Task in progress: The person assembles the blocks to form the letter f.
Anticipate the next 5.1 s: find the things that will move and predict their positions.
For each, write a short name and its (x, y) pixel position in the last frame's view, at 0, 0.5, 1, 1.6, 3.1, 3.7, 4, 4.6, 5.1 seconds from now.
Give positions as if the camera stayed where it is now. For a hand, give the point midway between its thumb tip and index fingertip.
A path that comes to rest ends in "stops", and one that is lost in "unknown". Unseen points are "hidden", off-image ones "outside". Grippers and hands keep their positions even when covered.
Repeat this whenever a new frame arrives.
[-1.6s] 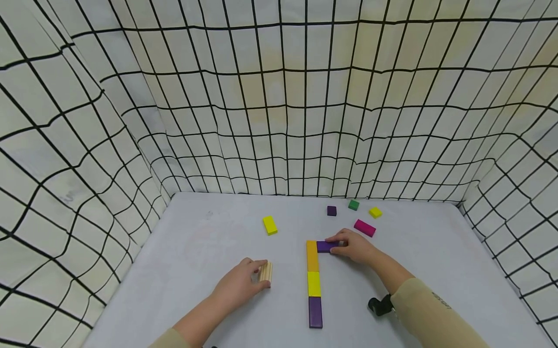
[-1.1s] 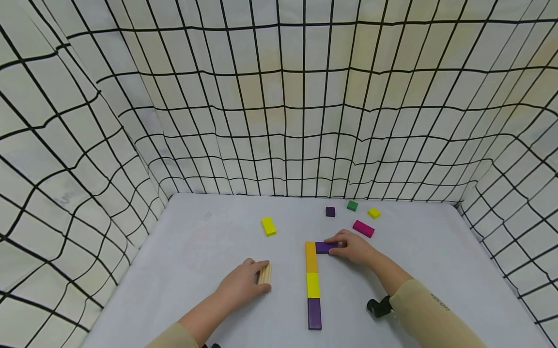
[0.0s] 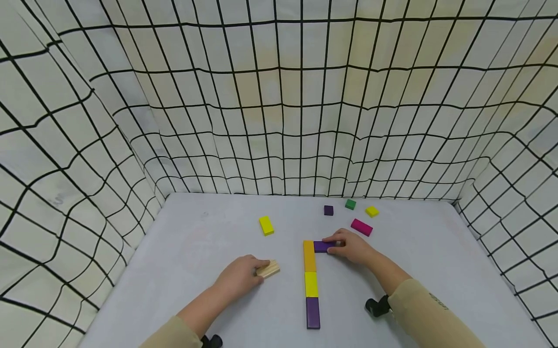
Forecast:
natural wood rectangular block: (269, 269) (275, 258) (287, 247) (293, 245) stops
left hand: (256, 271) (262, 258) (273, 246) (278, 244) (280, 245) (280, 245) (281, 245) (278, 240) (267, 228)

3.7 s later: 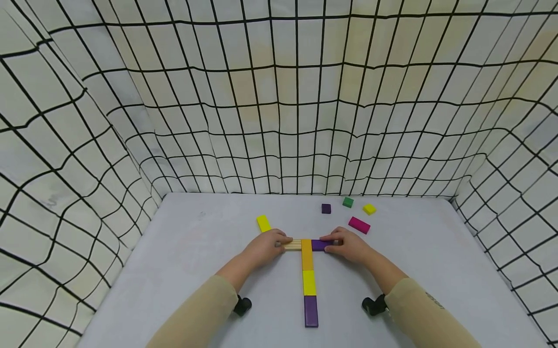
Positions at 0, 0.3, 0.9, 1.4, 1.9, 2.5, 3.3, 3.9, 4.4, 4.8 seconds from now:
yellow rectangular block: (264, 223) (264, 223) (264, 223) (264, 223) (265, 225) (265, 224) (264, 220) (268, 220) (283, 220) (298, 224)
left hand: (278, 244) (278, 244) (276, 239) (264, 227) (254, 222) (254, 220) (254, 220) (258, 215) (273, 216) (288, 220)

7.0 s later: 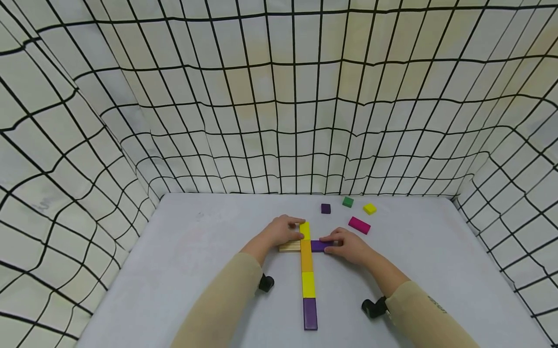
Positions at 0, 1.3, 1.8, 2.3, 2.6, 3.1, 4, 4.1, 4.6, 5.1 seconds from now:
left hand: (295, 228) (281, 235) (281, 244) stops
right hand: (310, 245) (311, 245) (310, 245) (310, 245) (310, 245) (311, 244) (337, 225) (341, 223) stops

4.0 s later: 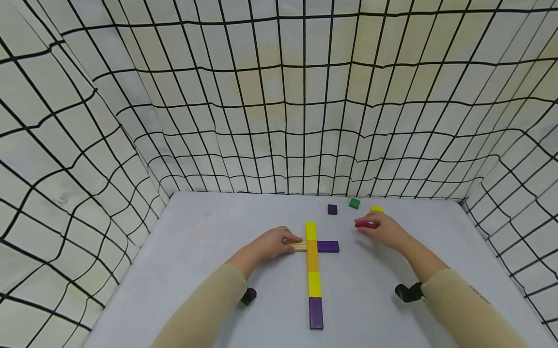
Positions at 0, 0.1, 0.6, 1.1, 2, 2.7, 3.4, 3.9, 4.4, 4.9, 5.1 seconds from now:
magenta rectangular block: (366, 225) (366, 225) (365, 227) (365, 227) (367, 229) (350, 220) (323, 214) stops
right hand: (344, 226) (348, 224) (351, 221) (349, 223) (350, 224) (336, 212) (311, 207) (309, 209) (310, 209) (310, 213) (308, 214)

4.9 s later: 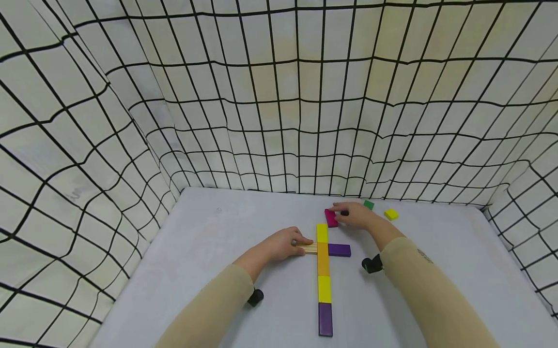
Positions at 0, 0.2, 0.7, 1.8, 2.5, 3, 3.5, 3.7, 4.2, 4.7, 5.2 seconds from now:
right hand: (321, 214) (320, 215) (318, 215) (317, 213) (315, 214) (315, 215) (315, 214) (315, 211) (328, 205) (335, 207) (334, 208)

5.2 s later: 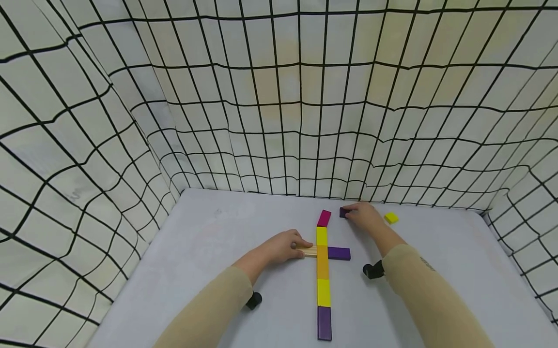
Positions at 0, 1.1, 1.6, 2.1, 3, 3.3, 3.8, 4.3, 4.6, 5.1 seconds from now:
small dark purple square block: (344, 213) (338, 210) (334, 209) stops
right hand: (334, 211) (328, 208) (326, 206) (324, 205) (323, 205) (323, 206) (322, 206) (322, 206) (323, 205) (327, 200)

